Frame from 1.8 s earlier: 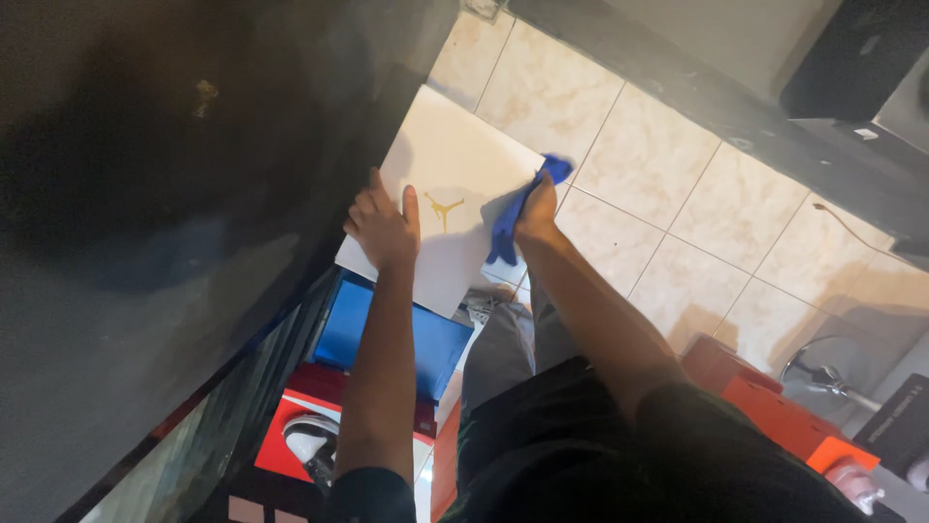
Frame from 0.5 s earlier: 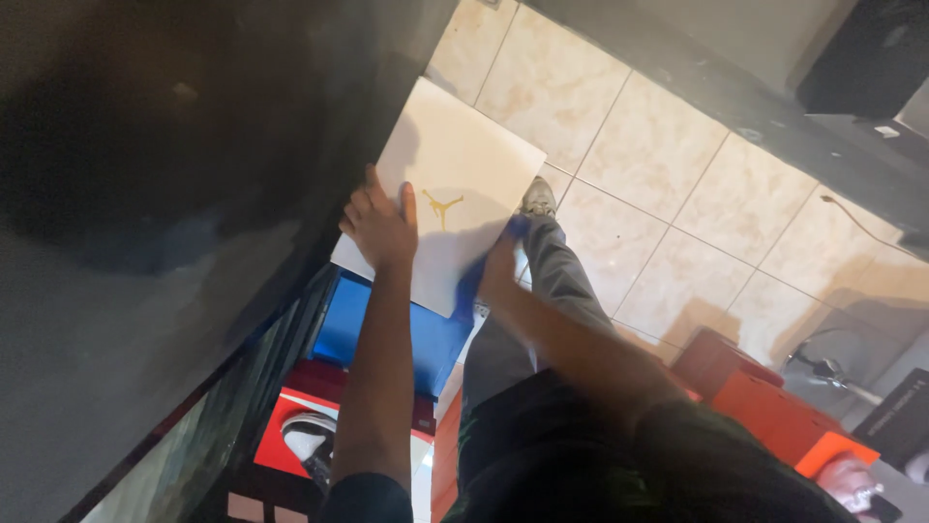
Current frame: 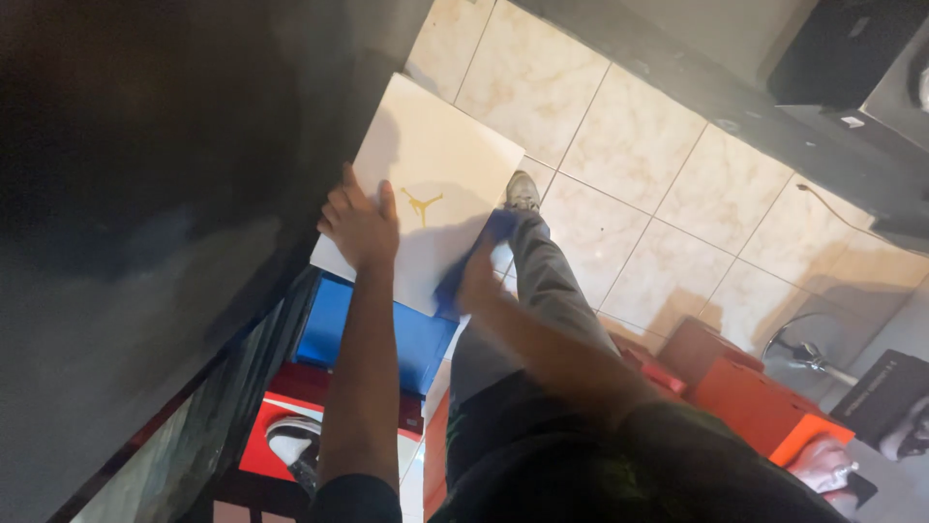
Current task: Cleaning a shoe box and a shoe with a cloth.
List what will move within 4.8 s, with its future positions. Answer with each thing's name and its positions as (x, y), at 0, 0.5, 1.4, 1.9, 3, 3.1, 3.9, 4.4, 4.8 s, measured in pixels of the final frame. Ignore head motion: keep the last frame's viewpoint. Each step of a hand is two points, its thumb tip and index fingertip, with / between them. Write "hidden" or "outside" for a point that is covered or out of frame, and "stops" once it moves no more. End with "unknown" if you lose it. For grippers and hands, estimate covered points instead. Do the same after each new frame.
blue cloth: (472, 259) (519, 169) (507, 185) (496, 212) (488, 232) (468, 275) (472, 264) (492, 213) (449, 286)
right hand: (486, 219)/(469, 220) (530, 142)/(518, 147) (519, 157)/(512, 164) (512, 181)/(496, 186) (500, 202)/(487, 208) (483, 231)/(460, 242) (496, 239)/(498, 225) (504, 163)/(491, 158) (472, 208)/(458, 206)

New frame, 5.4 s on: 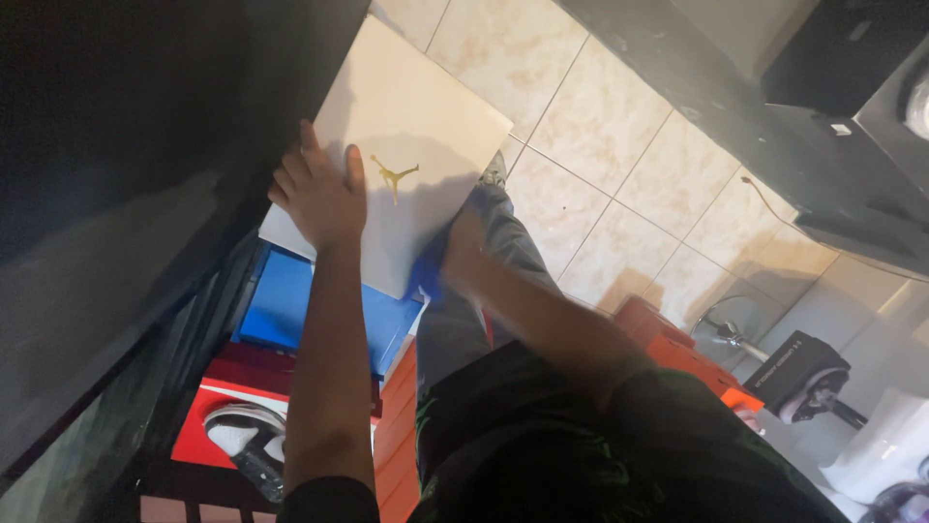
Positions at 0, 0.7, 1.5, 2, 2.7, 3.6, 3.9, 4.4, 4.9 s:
blue cloth: (433, 264) (432, 281) (469, 243) (552, 55) (279, 187) (343, 73) (287, 162) (336, 79) (270, 226)
white Jordan shoe box: (389, 167) (392, 169) (387, 172) (383, 171) (394, 173) (393, 178) (384, 180) (389, 179) (393, 187)
left hand: (354, 150)/(305, 127) (355, 153)/(305, 129) (323, 290)/(298, 274) (357, 261)/(315, 256) (349, 264)/(328, 255) (347, 270)/(325, 261) (341, 269)/(318, 261) (345, 269)/(321, 262) (345, 274)/(322, 267)
right hand: (477, 171)/(452, 179) (459, 220)/(446, 224) (478, 192)/(463, 194) (531, 129)/(533, 104) (288, 188)/(303, 174) (352, 67)/(356, 63) (308, 155)/(318, 151) (334, 94)/(345, 72) (270, 234)/(283, 213)

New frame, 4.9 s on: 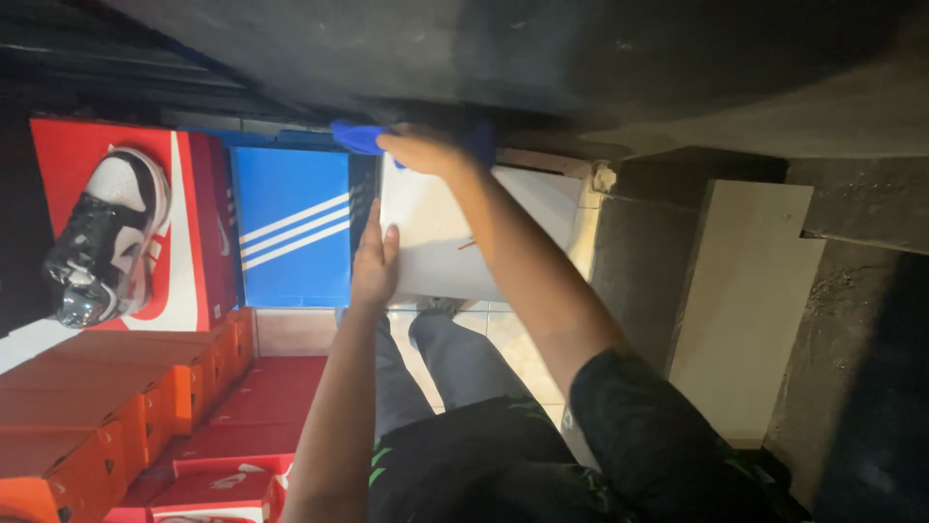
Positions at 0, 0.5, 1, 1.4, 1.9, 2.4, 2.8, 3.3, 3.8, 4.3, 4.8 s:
blue cloth: (370, 138) (498, 146) (499, 148) (408, 131) (539, 155) (394, 129) (495, 145) (506, 149) (373, 131) (568, 145) (548, 322)
right hand: (369, 142)/(381, 144) (485, 151)/(496, 146) (497, 153)/(502, 153) (423, 142)/(429, 146) (522, 147)/(533, 158) (392, 137)/(409, 137) (504, 147)/(506, 149) (505, 147)/(518, 160) (387, 132)/(382, 132) (570, 154)/(572, 161) (570, 285)/(554, 286)

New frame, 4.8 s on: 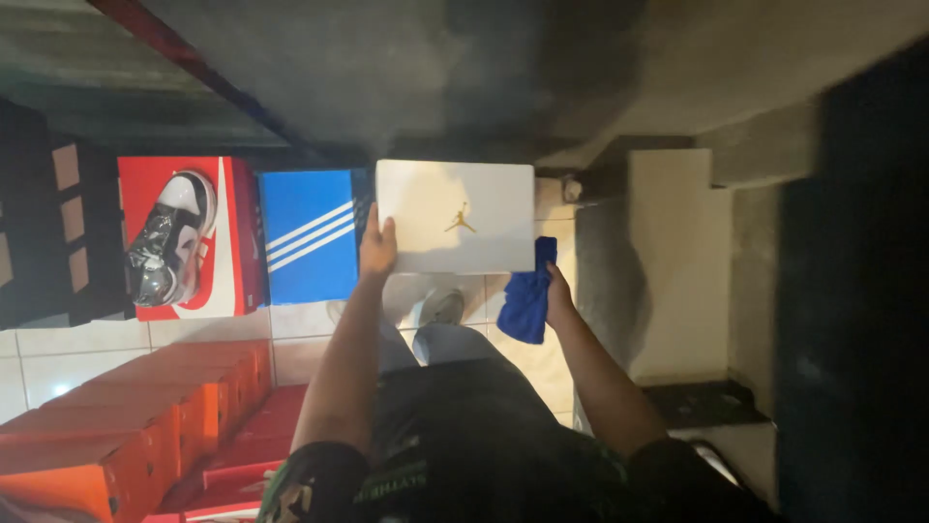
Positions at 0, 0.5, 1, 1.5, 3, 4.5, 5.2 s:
blue cloth: (527, 295) (559, 266) (481, 168) (509, 158) (472, 156) (503, 159) (482, 176)
white Jordan shoe box: (457, 218) (476, 247) (466, 212) (462, 203) stops
left hand: (388, 217)/(376, 204) (387, 196)/(382, 187) (375, 145)/(369, 138) (365, 130)/(368, 140) (362, 120)/(373, 134) (370, 121)/(369, 125) (357, 127)/(359, 133)
right hand: (539, 260)/(528, 265) (598, 235)/(580, 221) (469, 195)/(483, 172) (466, 151)/(487, 156) (461, 177)/(454, 176) (487, 184)/(478, 168) (465, 201)/(437, 187)

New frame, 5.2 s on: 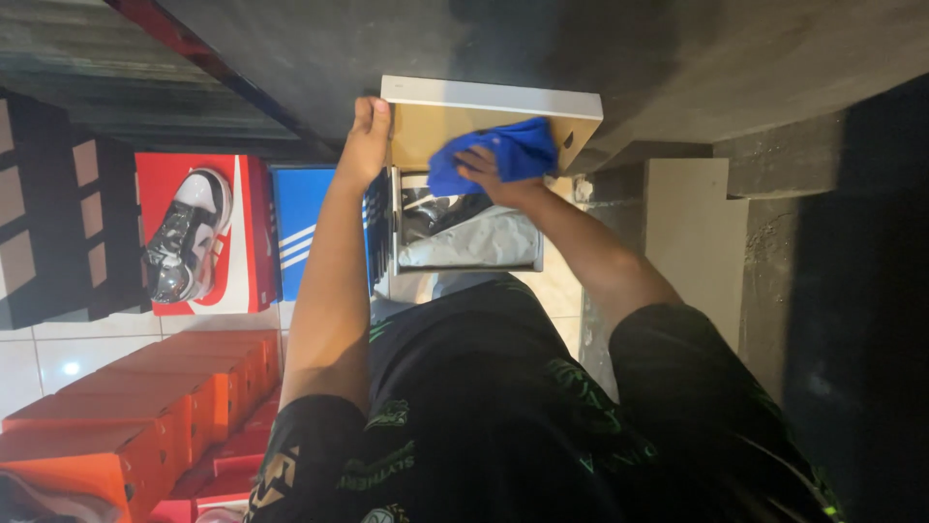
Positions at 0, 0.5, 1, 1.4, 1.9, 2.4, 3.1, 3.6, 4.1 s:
blue cloth: (496, 154) (450, 154) (517, 141) (509, 148) (438, 151) (525, 146) (461, 147) (528, 155) (438, 171)
left hand: (377, 99)/(378, 107) (384, 101)/(388, 115) (386, 98)/(388, 108) (384, 95)/(385, 102) (387, 101)/(386, 105) (394, 103)/(396, 111) (397, 105)/(399, 112) (394, 101)/(398, 110) (400, 107)/(403, 119)
right hand: (479, 178)/(452, 164) (429, 150)/(404, 150) (518, 152)/(503, 148) (477, 161)/(500, 153) (429, 128)/(438, 130) (533, 144)/(543, 139) (441, 170)/(426, 160) (497, 169)/(512, 144) (416, 172)/(440, 149)

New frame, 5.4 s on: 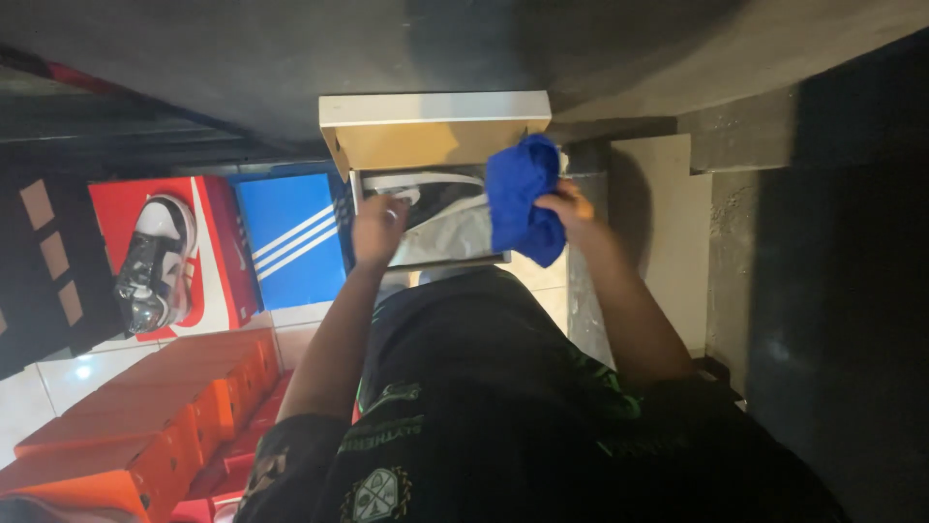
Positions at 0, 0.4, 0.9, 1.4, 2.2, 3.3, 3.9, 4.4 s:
blue cloth: (524, 198) (537, 157) (531, 158) (522, 228) (466, 265) (340, 417) (262, 483) (180, 458)
plastic-wrapped black Jordan sneaker: (430, 199) (441, 193) (445, 195) (323, 329) (289, 350) outside outside (224, 452)
left hand: (396, 206)/(390, 198) (438, 208)/(433, 175) (430, 208)/(415, 175) (313, 287)/(330, 257) (284, 277)/(329, 277) (202, 366)/(294, 326) (240, 362)/(305, 300) (192, 348)/(234, 296)
right hand: (527, 201)/(527, 184) (537, 171)/(538, 163) (539, 167)/(539, 160) (550, 240)/(549, 213) (465, 324)/(467, 303) (316, 471)/(311, 430) outside/(292, 522) (315, 511)/(228, 505)

